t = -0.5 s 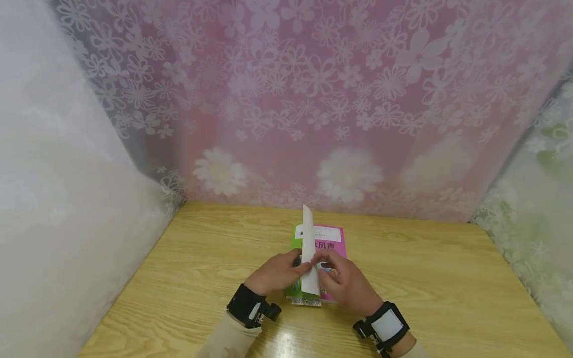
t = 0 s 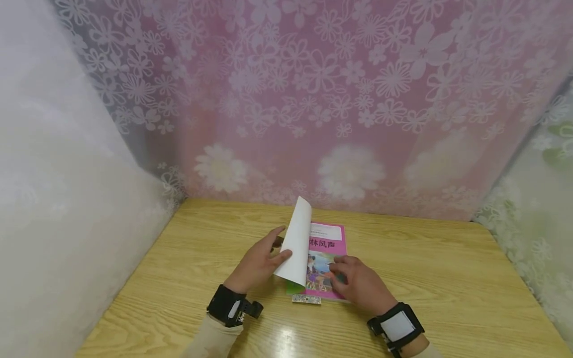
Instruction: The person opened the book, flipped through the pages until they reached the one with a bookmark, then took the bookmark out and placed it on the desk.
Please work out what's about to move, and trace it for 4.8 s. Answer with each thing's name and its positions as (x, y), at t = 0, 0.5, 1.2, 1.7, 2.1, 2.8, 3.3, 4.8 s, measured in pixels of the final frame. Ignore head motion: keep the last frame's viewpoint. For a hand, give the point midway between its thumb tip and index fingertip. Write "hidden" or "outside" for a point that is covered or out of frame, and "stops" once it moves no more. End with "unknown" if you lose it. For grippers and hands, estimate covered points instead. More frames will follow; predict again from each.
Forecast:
green paperback book: (313, 261) (300, 257) (297, 257) (293, 260) stops
left hand: (293, 239) (272, 252) (298, 266) (310, 273) (340, 283) (299, 242) (269, 246) (295, 263)

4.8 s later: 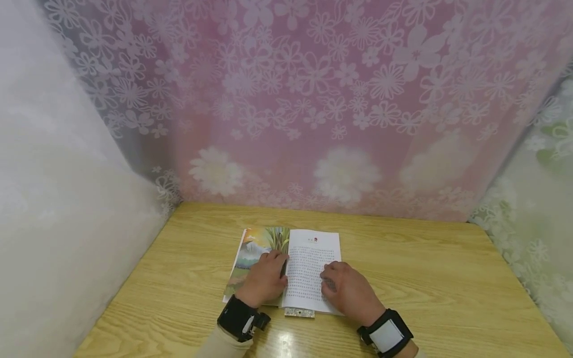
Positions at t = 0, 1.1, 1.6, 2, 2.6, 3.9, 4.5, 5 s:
left hand: (290, 266) (330, 287) (311, 263) (275, 242) (272, 272) (311, 272) (328, 288) (308, 263)
right hand: (325, 280) (328, 270) (330, 260) (323, 278) (322, 280) (326, 275) (331, 266) (330, 257)

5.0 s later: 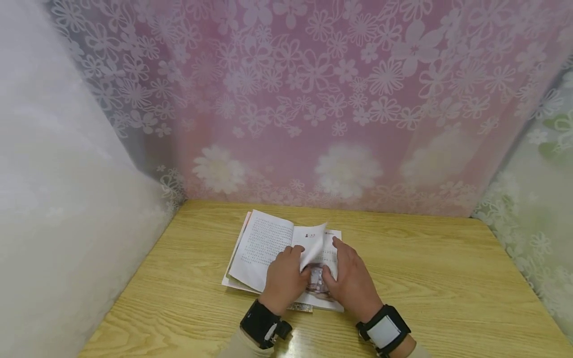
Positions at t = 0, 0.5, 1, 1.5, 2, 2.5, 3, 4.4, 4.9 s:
left hand: (310, 259) (277, 238) (275, 258) (287, 263) (288, 259) (292, 256) (331, 276) (280, 260) (280, 271)
right hand: (332, 253) (326, 273) (326, 275) (326, 275) (325, 276) (327, 273) (338, 259) (325, 277) (324, 280)

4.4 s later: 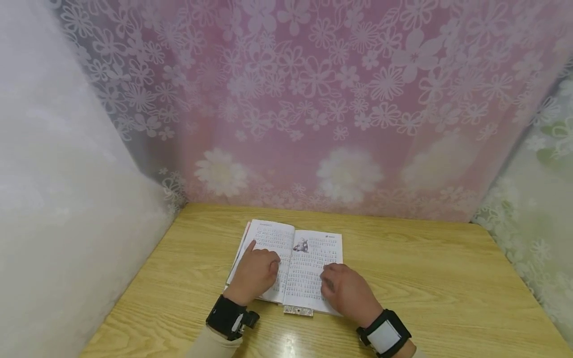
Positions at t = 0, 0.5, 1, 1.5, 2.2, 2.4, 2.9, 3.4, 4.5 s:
left hand: (281, 263) (281, 274) (291, 268) (300, 269) (328, 289) (326, 288) (319, 273) (283, 248) (289, 266)
right hand: (326, 280) (325, 283) (325, 282) (325, 282) (330, 273) (330, 271) (331, 261) (326, 283) (326, 285)

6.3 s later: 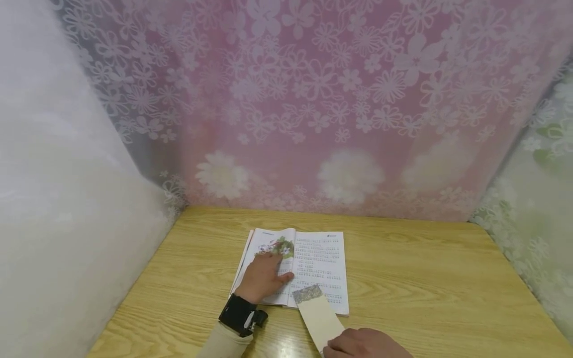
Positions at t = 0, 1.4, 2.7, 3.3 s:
cream bookmark with patterned ends: (321, 321) (367, 270) stops
left hand: (291, 266) (290, 264) (275, 260) unknown
right hand: outside (359, 304) (332, 299) unknown

